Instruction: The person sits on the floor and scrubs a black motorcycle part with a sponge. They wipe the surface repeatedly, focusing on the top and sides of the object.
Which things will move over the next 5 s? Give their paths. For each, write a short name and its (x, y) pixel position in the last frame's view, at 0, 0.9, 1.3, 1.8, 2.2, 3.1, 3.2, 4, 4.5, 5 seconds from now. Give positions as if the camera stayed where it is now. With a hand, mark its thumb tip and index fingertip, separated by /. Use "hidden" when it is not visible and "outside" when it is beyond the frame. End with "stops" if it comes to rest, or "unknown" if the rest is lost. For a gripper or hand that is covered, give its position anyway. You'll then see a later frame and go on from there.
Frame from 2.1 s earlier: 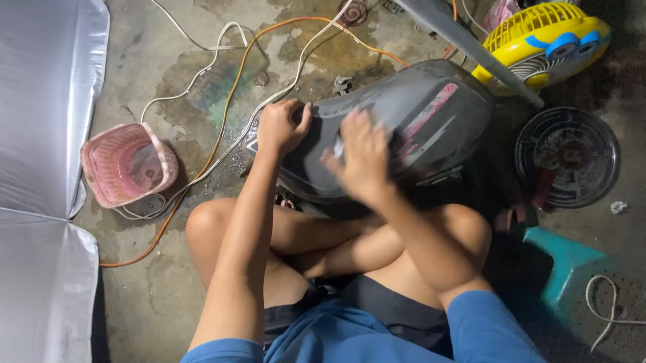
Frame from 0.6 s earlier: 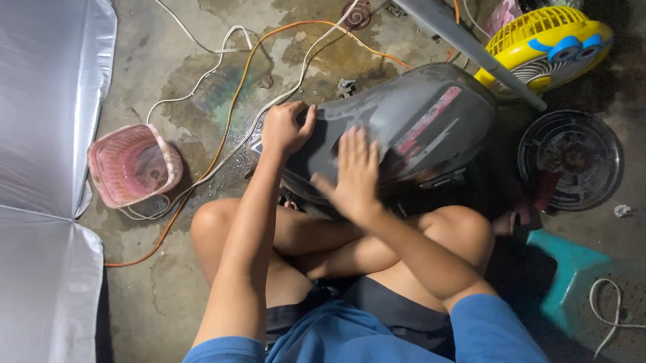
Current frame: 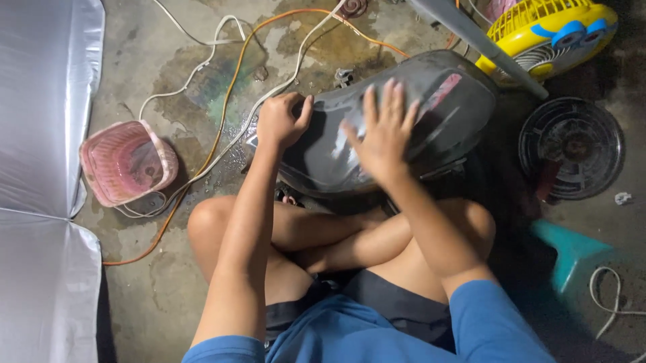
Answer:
gray sanding pad: (388, 109) (392, 114) (391, 111) (361, 138) (363, 135) (381, 121) (405, 94) (398, 97) (372, 127) (356, 146)
right hand: (342, 124)/(372, 88) (339, 132)/(376, 99) (339, 130)/(377, 95) (304, 168)/(339, 126) (309, 164)/(342, 124) (330, 143)/(360, 107) (344, 118)/(380, 85) (345, 110)/(382, 80) (315, 153)/(350, 116) (309, 177)/(333, 136)

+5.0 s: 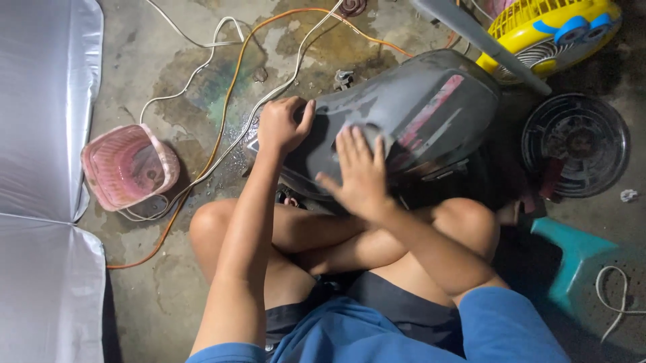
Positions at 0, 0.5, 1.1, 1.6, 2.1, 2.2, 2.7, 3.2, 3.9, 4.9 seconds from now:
gray sanding pad: (361, 145) (376, 124) (376, 141) (355, 178) (388, 111) (358, 160) (421, 70) (383, 137) (371, 142) (368, 129)
right hand: (315, 177)/(338, 135) (325, 146)/(354, 110) (326, 162)/(354, 126) (307, 197)/(334, 162) (340, 118)/(373, 90) (310, 176)/(340, 141) (370, 73)/(408, 54) (338, 149)/(365, 119) (325, 156)/(351, 124) (314, 145)/(350, 111)

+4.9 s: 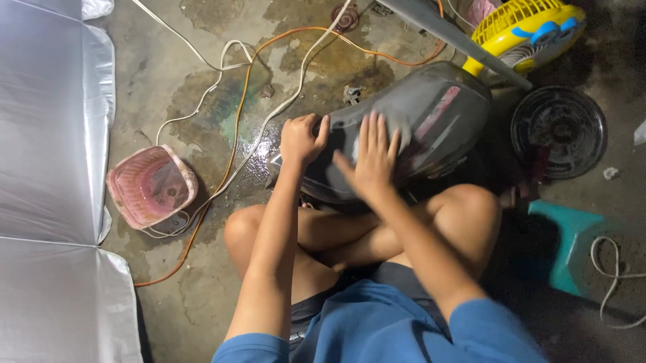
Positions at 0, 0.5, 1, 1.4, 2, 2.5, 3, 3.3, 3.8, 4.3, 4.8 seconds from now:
gray sanding pad: (383, 134) (411, 88) (397, 129) (367, 170) (376, 153) (431, 89) (402, 123) (377, 160) (404, 112) (406, 97) (398, 127)
right hand: (333, 153)/(364, 119) (363, 98)/(390, 78) (355, 142)/(379, 114) (325, 189)/(346, 157) (331, 171)/(357, 137) (380, 101)/(412, 75) (354, 141)/(380, 109) (328, 183)/(357, 146) (352, 130)/(383, 96) (358, 113)/(387, 85) (353, 143)/(377, 112)

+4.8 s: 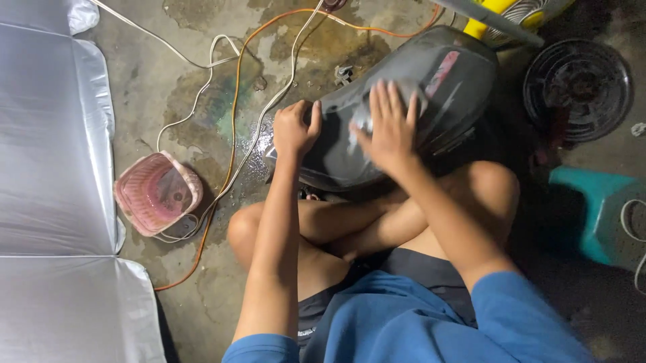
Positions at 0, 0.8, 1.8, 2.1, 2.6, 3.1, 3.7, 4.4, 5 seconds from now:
gray sanding pad: (397, 103) (371, 128) (362, 157) (369, 121) (365, 133) (366, 142) (359, 135) (373, 109) (372, 123)
left hand: (318, 103)/(312, 111) (304, 97)/(297, 115) (304, 101)/(300, 115) stops
right hand: (350, 126)/(373, 90) (329, 162)/(348, 118) (321, 202)/(334, 154) (328, 153)/(350, 109) (322, 166)/(342, 120) (321, 180)/(339, 134) (317, 174)/(332, 127) (324, 146)/(351, 98) (322, 159)/(347, 113)

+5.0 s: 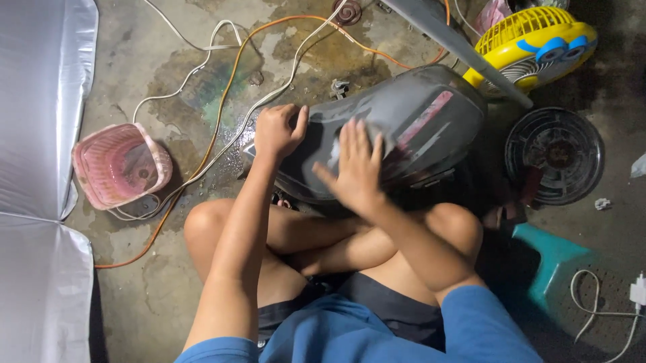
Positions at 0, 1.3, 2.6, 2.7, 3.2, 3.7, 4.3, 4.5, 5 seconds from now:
gray sanding pad: (365, 142) (359, 139) (371, 118) (389, 99) (377, 118) (356, 146) (398, 101) (356, 151) (361, 136)
right hand: (311, 166)/(344, 127) (313, 161)/(337, 125) (325, 134)/(351, 104) (341, 110)/(370, 84) (330, 134)/(359, 104) (306, 179)/(334, 133) (350, 113)/(379, 84) (309, 181)/(333, 140) (315, 157)/(342, 120)

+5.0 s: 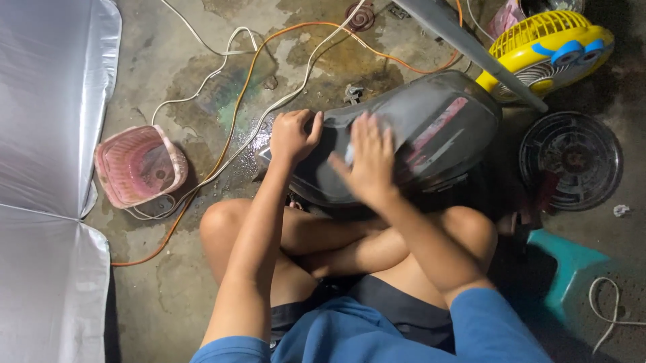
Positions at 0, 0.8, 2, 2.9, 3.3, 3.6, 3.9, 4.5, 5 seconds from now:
gray sanding pad: (374, 136) (363, 147) (364, 151) (367, 149) (361, 149) (375, 138) (405, 104) (366, 149) (401, 116)
right hand: (328, 157)/(356, 120) (321, 172)/(343, 136) (317, 181)/(344, 140) (323, 172)/(345, 136) (317, 176)/(341, 138) (328, 161)/(357, 125) (353, 117)/(388, 89) (317, 177)/(344, 137) (354, 130)/(384, 99)

